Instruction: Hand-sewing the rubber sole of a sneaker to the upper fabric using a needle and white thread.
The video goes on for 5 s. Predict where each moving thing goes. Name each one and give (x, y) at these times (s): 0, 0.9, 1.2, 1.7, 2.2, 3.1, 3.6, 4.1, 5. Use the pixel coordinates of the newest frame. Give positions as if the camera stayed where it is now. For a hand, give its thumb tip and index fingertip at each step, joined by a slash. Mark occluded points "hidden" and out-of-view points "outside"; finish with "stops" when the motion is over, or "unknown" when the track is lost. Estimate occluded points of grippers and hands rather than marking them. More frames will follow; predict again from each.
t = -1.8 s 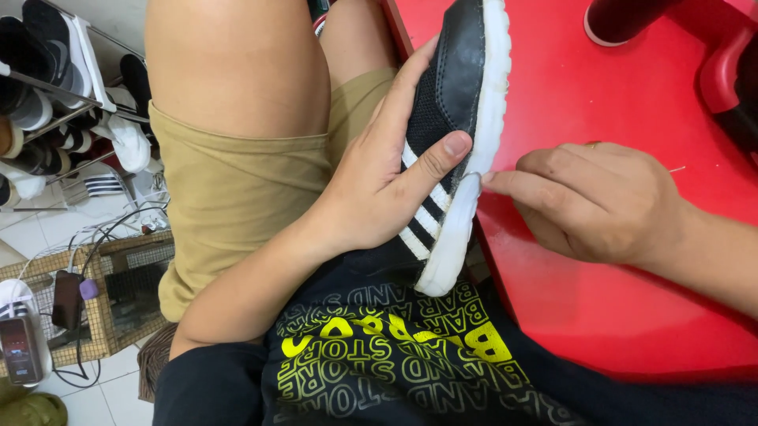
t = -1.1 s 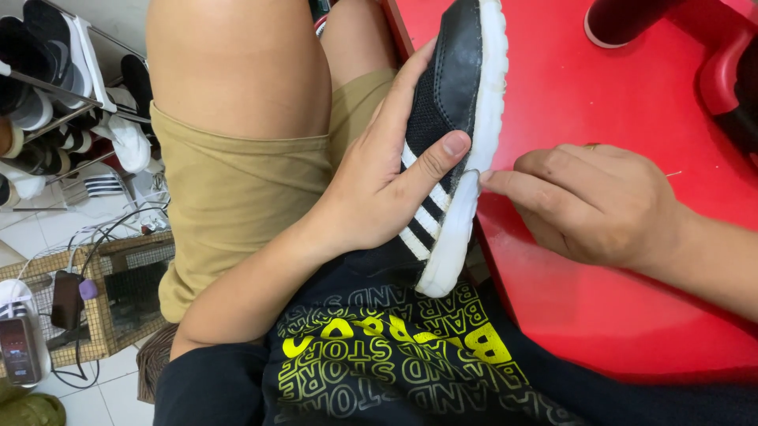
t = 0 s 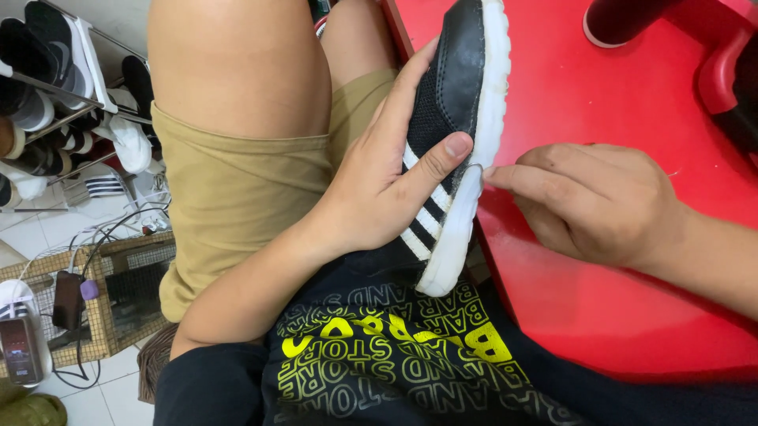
black sneaker with white stripes and sole: (457, 124) (457, 122) (457, 124) (455, 122) (454, 122) (451, 119) (455, 141) (449, 148) (449, 140)
metal needle tool with curved hook: (480, 167) (480, 168) (479, 176) (480, 170) (483, 176) (492, 145) (487, 157) (474, 190) (499, 193)
left hand: (462, 139)/(434, 44) (461, 137)/(433, 42) (463, 137)/(438, 41) (459, 133)/(434, 42) (461, 133)/(437, 43) (458, 131)/(425, 43) (446, 115)/(429, 41) (454, 117)/(453, 74) (462, 179)/(471, 125)
right hand: (514, 178)/(497, 170) (509, 176)/(495, 169) (512, 182)/(493, 177) (509, 173)/(497, 170) (515, 170)/(498, 163) (528, 157)/(513, 152) (519, 163)/(509, 160) (507, 186)/(490, 180) (533, 184)/(515, 182)

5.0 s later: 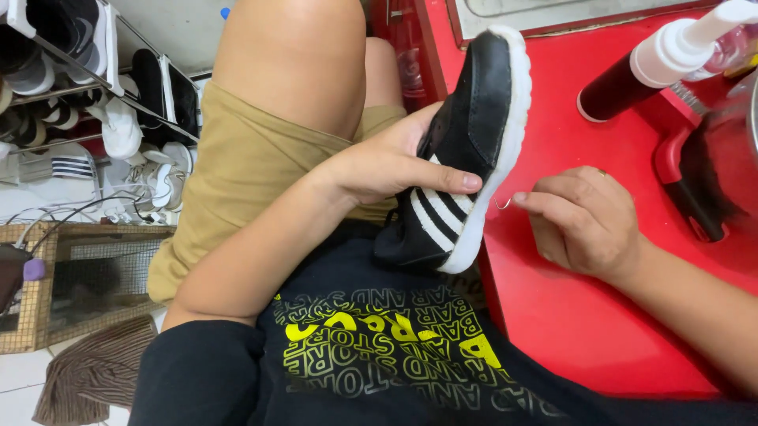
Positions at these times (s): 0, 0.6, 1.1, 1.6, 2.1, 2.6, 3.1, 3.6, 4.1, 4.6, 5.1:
black sneaker with white stripes and sole: (464, 150) (467, 128) (464, 134) stops
metal needle tool with curved hook: (507, 204) (505, 176) (497, 178) (501, 169) stops
left hand: (475, 188)/(486, 137) (478, 144)/(486, 123) (476, 158)/(487, 116) (475, 165)/(490, 109) (476, 162)/(487, 113) (477, 161)/(488, 112) (477, 161)/(487, 112) (478, 159)/(491, 108) (478, 162)/(490, 108) (479, 161)/(487, 118) (479, 161)/(489, 109)
right hand: (540, 196)/(523, 194) (548, 166)/(522, 167) (544, 166)/(514, 166) (545, 167)/(518, 162) (542, 168)/(517, 166) (545, 170)/(516, 167) (544, 170)/(518, 166) (543, 172)/(514, 170) (547, 170)/(517, 168) (548, 172)/(515, 168) (546, 171)/(520, 166)

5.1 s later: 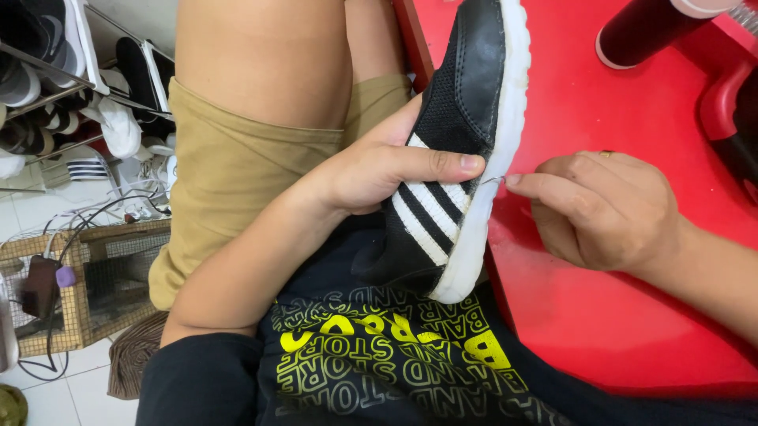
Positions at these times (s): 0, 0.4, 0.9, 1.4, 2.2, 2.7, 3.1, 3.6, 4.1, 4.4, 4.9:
right hand: (545, 178)/(519, 172) (534, 182)/(518, 176) (539, 179)/(514, 172) (538, 183)/(515, 178) (532, 182)/(512, 175) (533, 183)/(510, 175) (532, 185)/(512, 181) (533, 179)/(513, 171) (539, 178)/(516, 170) (535, 180)/(517, 173) (529, 181)/(517, 176)

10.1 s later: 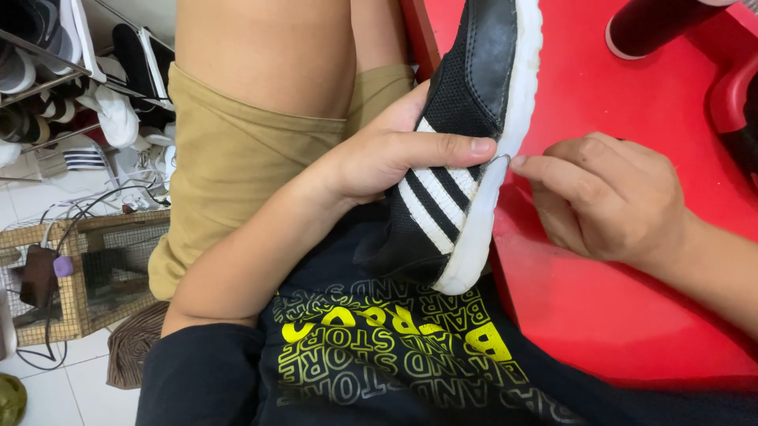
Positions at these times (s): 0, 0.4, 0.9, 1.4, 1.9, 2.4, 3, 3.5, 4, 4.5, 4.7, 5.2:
metal needle tool with curved hook: (507, 156) (505, 164) (507, 161) (503, 169) (505, 164) (507, 162) (506, 169) (509, 165) (510, 167) (501, 175) stops
left hand: (489, 152)/(495, 112) (490, 151)/(498, 110) (491, 151)/(498, 112) (490, 151)/(493, 110) (491, 151)/(502, 107) (490, 152)/(496, 106) (489, 152)/(500, 97) (491, 156)/(499, 103) (491, 157)/(499, 105) (486, 158)/(487, 116) (485, 160)/(492, 111) (489, 164)/(492, 119)
right hand: (540, 166)/(528, 157) (531, 175)/(524, 166) (535, 172)/(531, 163) (528, 183)/(521, 170) (534, 175)/(526, 165) (535, 171)/(527, 161) (533, 178)/(524, 168) (544, 167)/(528, 163) (538, 168)/(531, 166) (531, 178)/(524, 170) (526, 177)/(523, 167) (538, 180)/(525, 179)

